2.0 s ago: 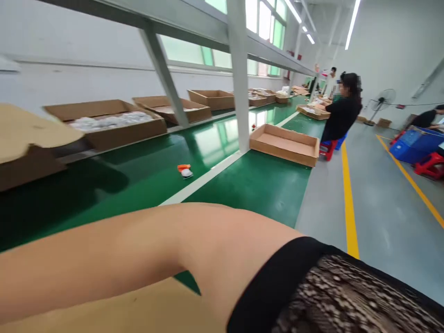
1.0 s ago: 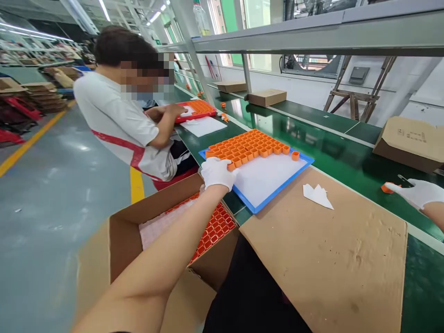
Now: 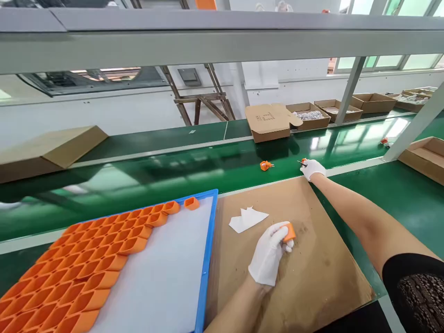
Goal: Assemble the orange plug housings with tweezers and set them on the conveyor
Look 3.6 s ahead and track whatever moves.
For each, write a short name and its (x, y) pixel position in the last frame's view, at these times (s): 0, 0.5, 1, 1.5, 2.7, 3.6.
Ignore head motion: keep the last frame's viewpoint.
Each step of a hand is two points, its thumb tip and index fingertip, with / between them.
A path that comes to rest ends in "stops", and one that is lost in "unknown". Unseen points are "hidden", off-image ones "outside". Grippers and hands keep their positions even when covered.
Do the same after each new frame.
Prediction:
metal tweezers: (302, 163) (321, 222) (322, 233) (317, 238) (326, 223) (327, 228)
orange plug housing: (289, 232) (296, 244) (297, 249) (296, 252) (291, 233) (291, 235)
circuit board with orange plug cap: (304, 162) (302, 211) (305, 232) (309, 242) (306, 225) (309, 228)
left hand: (288, 226)/(289, 227) (304, 219)/(301, 232) (298, 215)/(307, 247) (312, 229)/(307, 254) (298, 227)/(296, 217) (311, 232)/(303, 224)
right hand: (299, 167)/(304, 167) (300, 225)/(307, 219) (305, 242)/(294, 224) (303, 251)/(294, 232) (311, 232)/(305, 225) (312, 236)/(304, 227)

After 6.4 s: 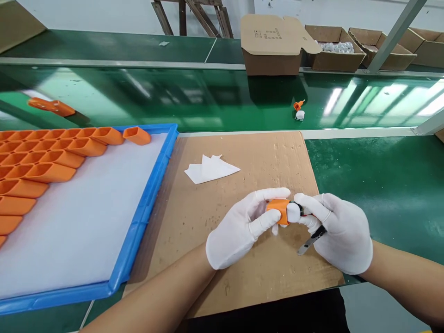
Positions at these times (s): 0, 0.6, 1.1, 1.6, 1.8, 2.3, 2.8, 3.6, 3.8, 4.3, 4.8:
metal tweezers: (313, 239) (315, 229) (313, 231) (311, 232) (308, 233) (301, 239) (298, 241) (319, 201) (315, 213) (303, 243) (322, 227)
orange plug housing: (277, 211) (272, 208) (269, 202) (275, 207) (276, 208) (282, 209) (272, 202) (283, 219) (277, 207) stops
circuit board with orange plug cap: (296, 212) (296, 206) (294, 208) (292, 210) (292, 210) (294, 213) (288, 206) (302, 230) (292, 211) (290, 208) (288, 212)
left hand: (282, 212)/(290, 195) (272, 212)/(281, 183) (266, 199)/(275, 188) (276, 206)/(281, 194) (279, 207)/(281, 196) (289, 211)/(286, 198) (281, 205)/(281, 193) (294, 227)/(298, 210) (282, 211)/(287, 196) (286, 213)/(288, 194) (278, 204)/(287, 193)

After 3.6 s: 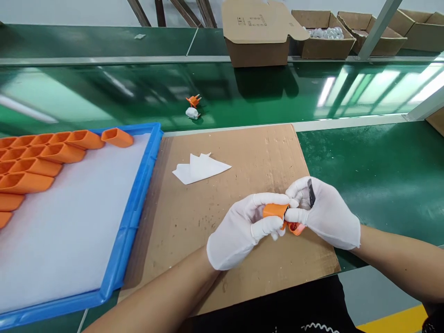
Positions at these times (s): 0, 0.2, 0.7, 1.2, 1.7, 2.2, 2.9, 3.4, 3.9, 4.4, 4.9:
metal tweezers: (311, 192) (308, 205) (297, 235) (315, 219) (313, 205) (310, 193) (314, 201) (310, 201) (299, 237) (319, 199) (309, 209)
orange plug housing: (275, 214) (267, 202) (270, 202) (268, 201) (274, 205) (271, 204) (278, 216) (271, 203) (271, 205) (258, 193) (257, 193)
circuit board with orange plug cap: (294, 223) (284, 204) (282, 202) (280, 206) (289, 213) (284, 222) (293, 231) (281, 205) (280, 204) (293, 190) (283, 196)
left hand: (285, 221)/(290, 203) (273, 206)/(278, 190) (277, 207)/(279, 188) (267, 199)/(278, 186) (281, 214)/(290, 192) (285, 217)/(287, 190) (291, 223)/(298, 197) (277, 210)/(281, 188) (271, 209)/(278, 189) (267, 197)/(265, 179) (279, 198)/(268, 181)
right hand: (277, 216)/(289, 199) (279, 213)/(277, 187) (292, 207)/(278, 198) (288, 206)/(272, 202) (278, 210)/(275, 207) (277, 214)/(276, 199) (276, 216)/(278, 224) (277, 217)/(274, 200) (297, 209)/(283, 212) (301, 196)/(301, 206) (282, 201)/(282, 181)

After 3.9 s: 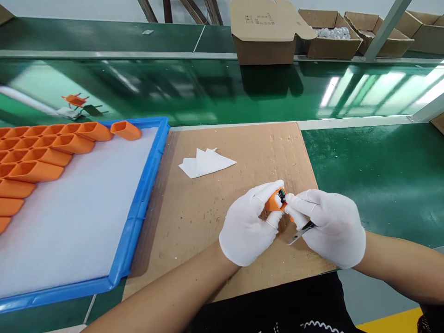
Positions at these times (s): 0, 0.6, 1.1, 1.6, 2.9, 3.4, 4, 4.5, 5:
metal tweezers: (302, 232) (323, 196) (313, 205) (324, 206) (318, 243) (308, 245) (295, 248) (304, 220) (318, 208)
orange plug housing: (275, 201) (262, 189) (262, 188) (269, 197) (272, 209) (275, 211) (278, 209) (274, 199) (280, 217)
circuit board with orange plug cap: (284, 200) (297, 187) (287, 193) (296, 191) (286, 209) (285, 212) (296, 208) (286, 201) (292, 213)
left hand: (275, 204)/(282, 185) (271, 193)/(269, 175) (283, 194)/(273, 177) (283, 208)/(280, 179) (274, 210)/(289, 190) (279, 214)/(291, 195) (279, 215)/(287, 193) (290, 210)/(285, 189) (295, 220)/(297, 201)
right hand: (301, 205)/(286, 208) (305, 193)/(305, 203) (286, 197)/(286, 177) (297, 193)/(285, 185) (294, 215)/(278, 208) (291, 213)/(285, 221) (305, 215)/(285, 207) (285, 224)/(275, 189) (281, 226)/(276, 218)

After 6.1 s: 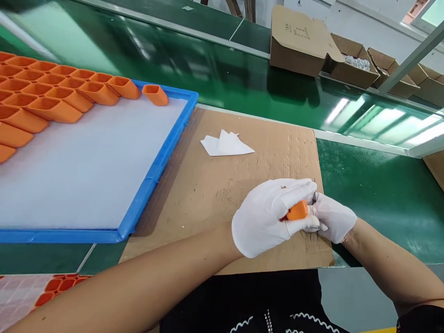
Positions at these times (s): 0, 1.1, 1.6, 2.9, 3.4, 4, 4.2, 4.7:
metal tweezers: hidden (345, 211) (343, 209) (342, 214) (340, 216) (335, 202) (338, 199) (336, 196)
orange plug housing: (297, 211) (287, 185) stops
left hand: (315, 215)/(318, 189) (280, 188)/(294, 172) (278, 189)/(293, 176) (278, 187)/(291, 177) (271, 190)/(296, 178) (277, 187)/(294, 177) (277, 187)/(293, 176) (280, 190)/(295, 176)
right hand: (297, 207)/(301, 212) (312, 213)/(323, 196) (311, 210)/(319, 196) (311, 214)/(318, 198) (307, 213)/(314, 197) (303, 203)/(310, 193) (306, 201)/(313, 191) (306, 199)/(313, 191)

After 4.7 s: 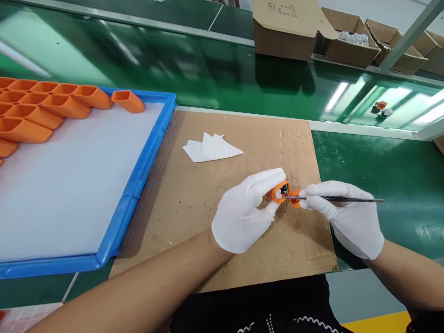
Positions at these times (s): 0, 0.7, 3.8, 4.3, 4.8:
metal tweezers: (334, 199) (342, 203) hidden hidden (312, 177)
orange plug housing: (280, 192) (281, 193) (141, 81) stops
circuit board with orange plug cap: (293, 196) (298, 198) (153, 73) stops
circuit board with orange plug cap: (382, 108) (382, 108) hidden hidden (286, 194)
orange plug housing: hidden hidden hidden outside (199, 250)
left hand: (273, 193)/(288, 177) (276, 195)/(287, 178) outside (30, 241)/(43, 239) (226, 244)/(229, 206)

